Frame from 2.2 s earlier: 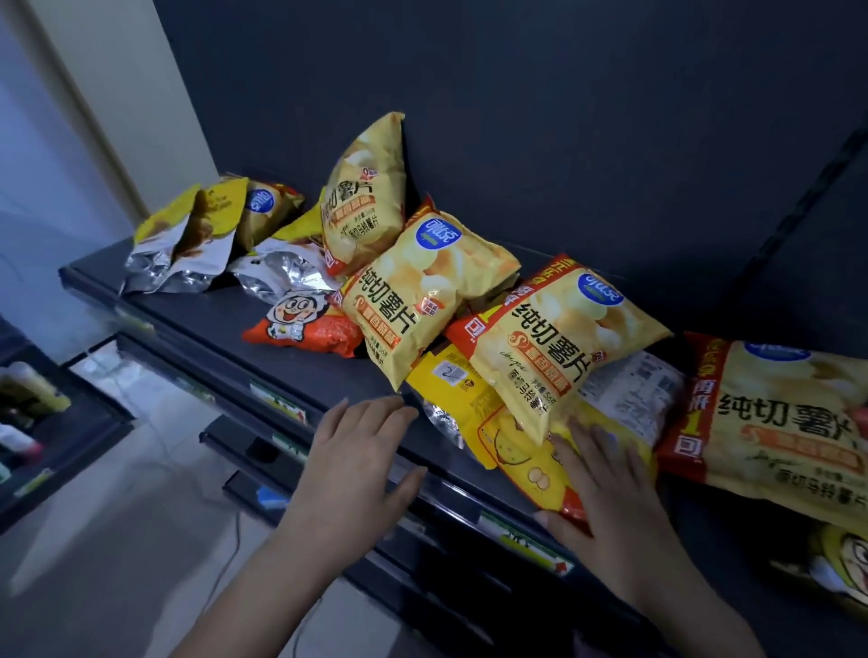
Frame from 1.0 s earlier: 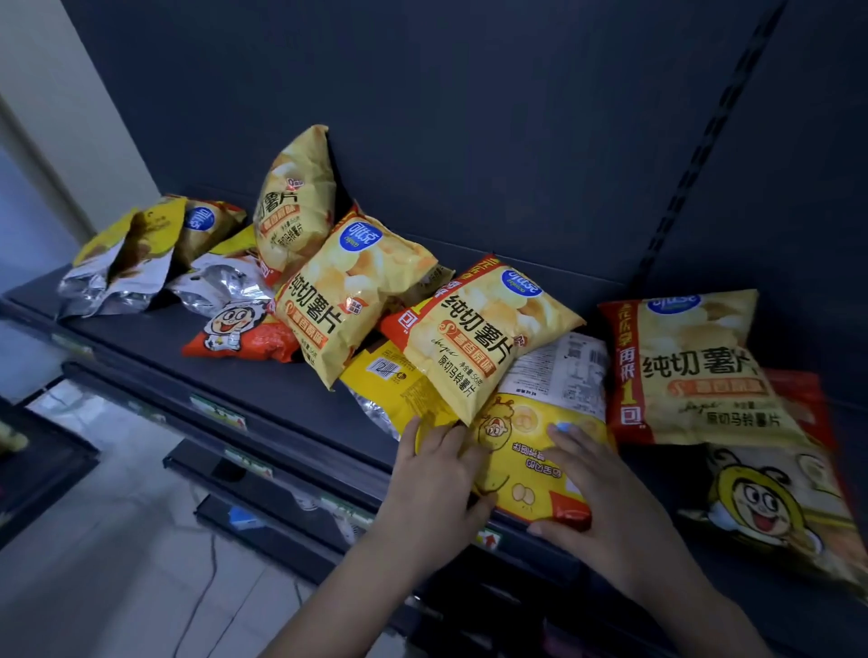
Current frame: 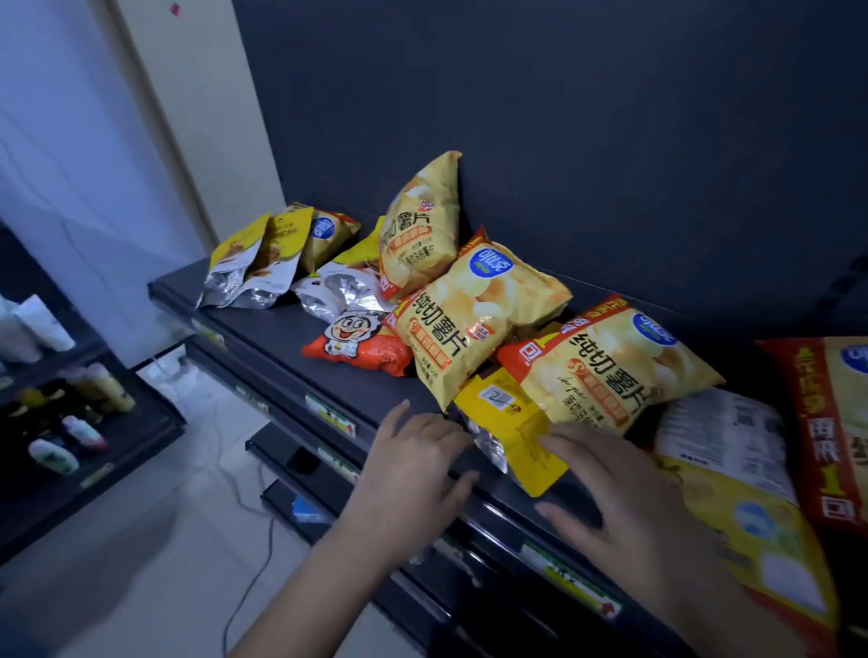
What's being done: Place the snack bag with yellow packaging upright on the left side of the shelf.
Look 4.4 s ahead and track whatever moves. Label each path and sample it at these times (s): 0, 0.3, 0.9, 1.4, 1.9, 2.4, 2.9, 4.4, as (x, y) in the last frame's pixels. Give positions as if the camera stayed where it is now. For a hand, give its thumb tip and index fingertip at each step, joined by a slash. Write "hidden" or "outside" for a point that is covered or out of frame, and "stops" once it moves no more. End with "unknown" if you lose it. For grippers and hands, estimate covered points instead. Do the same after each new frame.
yellow potato chip bag: (475, 315) (475, 315) (475, 315) (500, 318) (495, 331) (497, 341) (458, 313) hidden
left hand: (478, 484)/(473, 458) (335, 438)/(336, 424) (291, 362)/(288, 348) (361, 327)/(375, 316) (369, 319)/(379, 318) (450, 375)/(477, 339) (421, 345)/(441, 305) outside
right hand: (538, 498)/(537, 441) (425, 442)/(425, 373) (387, 345)/(386, 301) (442, 342)/(455, 326) (470, 323)/(510, 311) (484, 344)/(577, 339) (446, 335)/(533, 317) unknown

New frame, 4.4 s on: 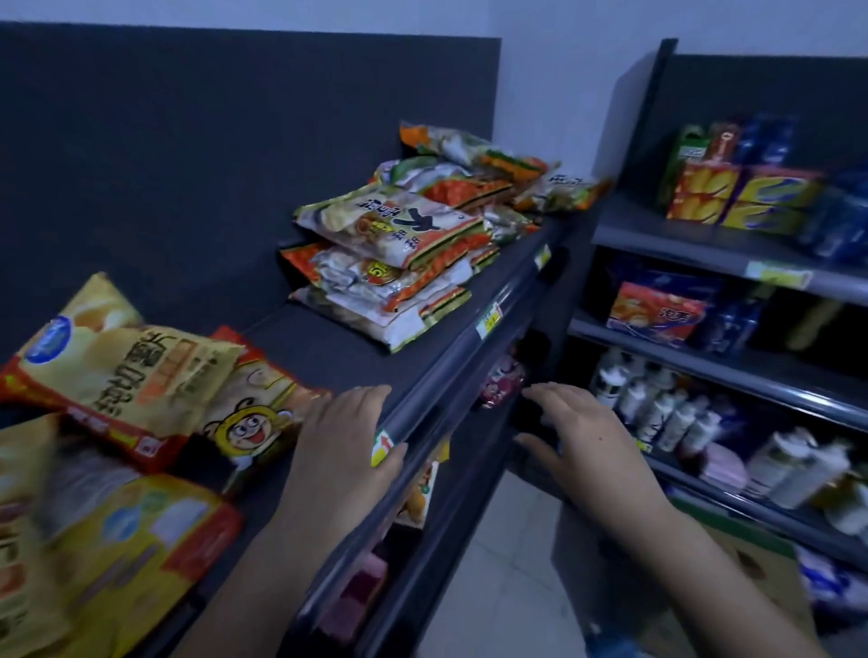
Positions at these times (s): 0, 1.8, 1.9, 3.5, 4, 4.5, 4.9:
stack of large rice cracker bags: (391, 258) (408, 209) (395, 217) (482, 158) (482, 158) (482, 158) hidden
pair of orange and red rice cracker bags: (458, 163) (458, 163) (458, 163) (440, 179) (373, 175) (367, 235) (358, 243)
left hand: (406, 434)/(391, 377) (429, 249)/(379, 227) (426, 260)/(361, 244) (450, 162)/(443, 168) unknown
right hand: (520, 445)/(526, 401) (435, 264)/(414, 229) (421, 271)/(400, 236) (491, 194)/(486, 145) (457, 169)/(449, 125) (455, 222)/(431, 176) (513, 183)/(501, 157)

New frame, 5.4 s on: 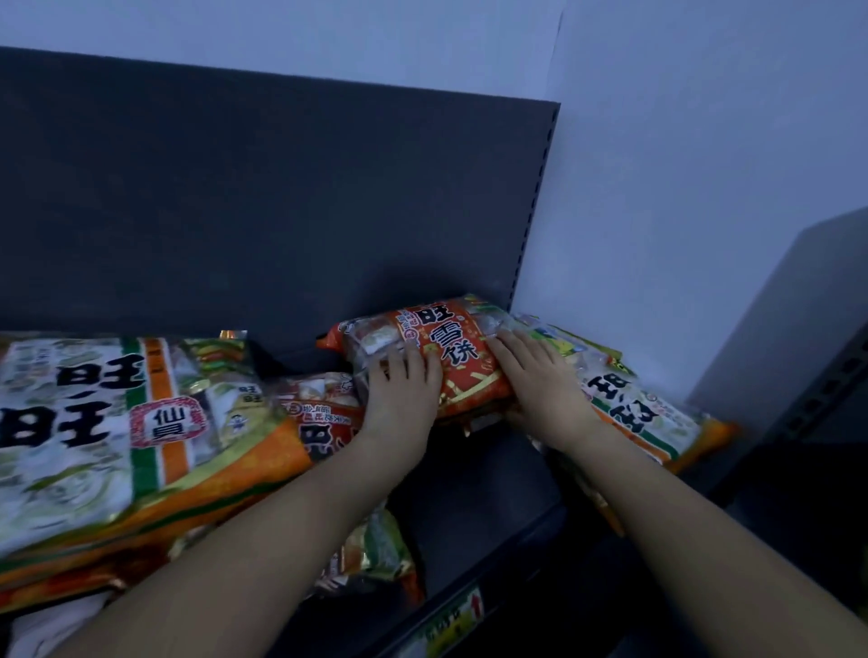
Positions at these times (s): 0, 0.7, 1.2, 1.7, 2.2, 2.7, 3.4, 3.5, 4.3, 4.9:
red Wangzai mini bun bag: hidden (433, 395) (433, 395) (433, 395) (433, 395) (438, 382) (433, 330) (435, 328) outside hidden
red snow rice cracker bag: (434, 350) (482, 228) (518, 324) (527, 311) (541, 312) (543, 315) (550, 312) stops
clear gold-edged rice cracker bag: hidden (512, 362) (512, 362) (512, 362) (513, 361) (501, 360) (564, 352) (564, 352) hidden hidden
left hand: (418, 423)/(427, 340) (411, 206)/(437, 173) (509, 382)/(508, 304) (481, 350)/(510, 294) (475, 384)/(456, 329) (442, 395)/(444, 397) (462, 279)/(450, 314) (422, 261)/(418, 270) outside unknown
right hand: (508, 429)/(496, 348) (535, 237)/(540, 193) (575, 349)/(580, 321) (508, 388)/(526, 311) (533, 370)/(550, 318) (498, 403)/(484, 366) (426, 320)/(434, 288) (436, 304)/(445, 281) outside unknown

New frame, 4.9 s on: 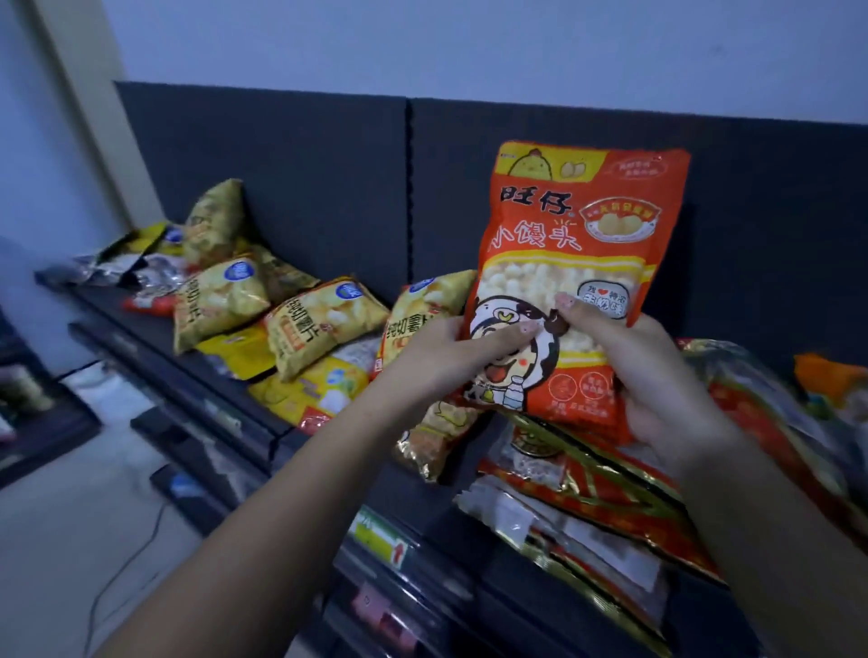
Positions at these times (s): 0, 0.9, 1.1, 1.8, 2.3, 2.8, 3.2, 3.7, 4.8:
red Wangzai mini bun bag: (567, 285) (352, 337) (349, 346) (390, 327) (385, 327) (343, 331) (356, 330) stops
stack of large rice cracker bags: (597, 502) (597, 502) (597, 502) (597, 502) (597, 502) (597, 502) (552, 415) (689, 483) (773, 471)
left hand: (540, 329)/(526, 343) (298, 338)/(313, 358) (288, 348)/(306, 345) (357, 345)/(363, 326) (353, 319)/(356, 299) (347, 336)/(377, 305) (505, 363)/(524, 382) (631, 405)/(631, 413) (429, 366)/(448, 351)
right hand: (554, 297)/(552, 291) (324, 333)/(344, 312) (316, 345)/(340, 331) (369, 321)/(395, 317) (366, 321)/(399, 316) (388, 367)/(404, 357) (479, 418)/(529, 374) (604, 463)/(646, 448) (451, 358)/(476, 335)

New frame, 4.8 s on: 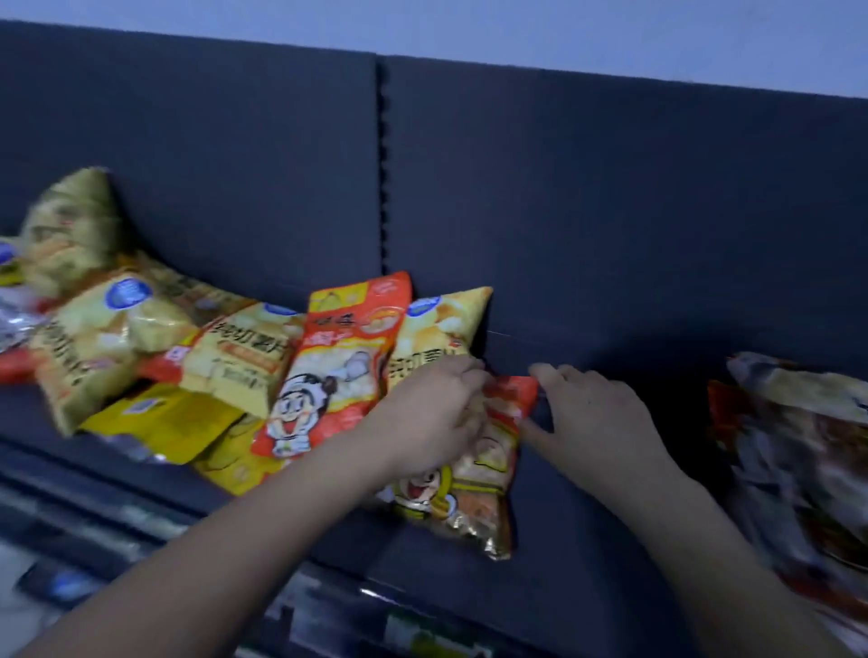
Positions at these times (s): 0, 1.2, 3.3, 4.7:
yellow and red snack bag with bee cartoon: (241, 459) (241, 459) (295, 406) (261, 406)
yellow potato chip bag: (434, 346) (434, 346) (434, 388) (430, 390)
red Wangzai mini bun bag: (336, 366) (337, 358) (603, 471) (603, 471)
left hand: (480, 416)/(483, 385) (324, 455)/(322, 358) (339, 450)/(341, 421) (193, 368)/(219, 385)
right hand: (507, 401)/(523, 363) (316, 391)/(346, 353) (438, 482)/(435, 413) (296, 424)/(325, 384)

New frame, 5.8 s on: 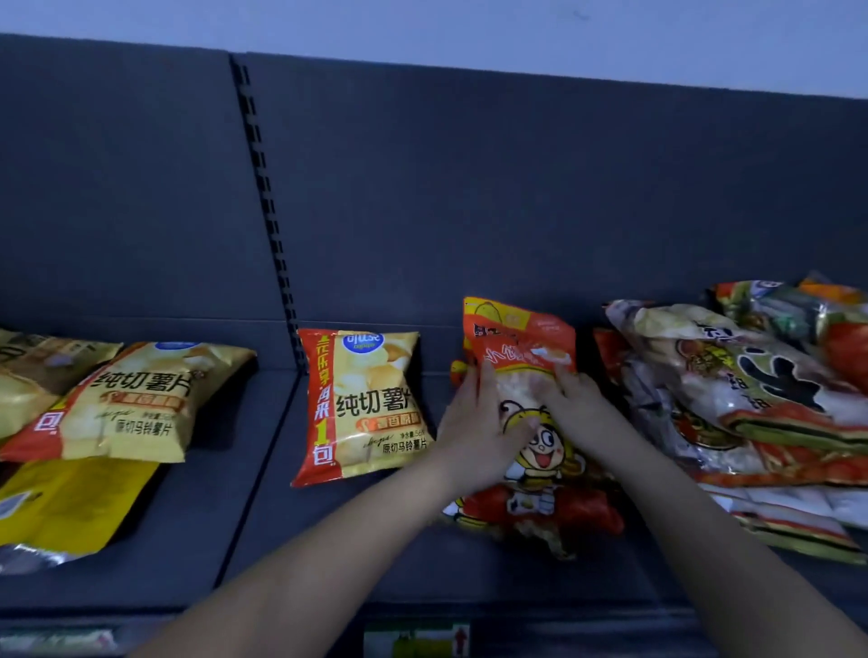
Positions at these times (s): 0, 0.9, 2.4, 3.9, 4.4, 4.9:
yellow and red snack bag with bee cartoon: (526, 414) (424, 372) stops
red Wangzai mini bun bag: outside outside outside outside outside (163, 426)
left hand: (542, 413)/(490, 351) (60, 499)/(70, 447) outside outside outside (80, 477)/(138, 431)
right hand: (523, 372)/(543, 363) (173, 457)/(155, 398) outside outside outside (130, 463)/(185, 434)

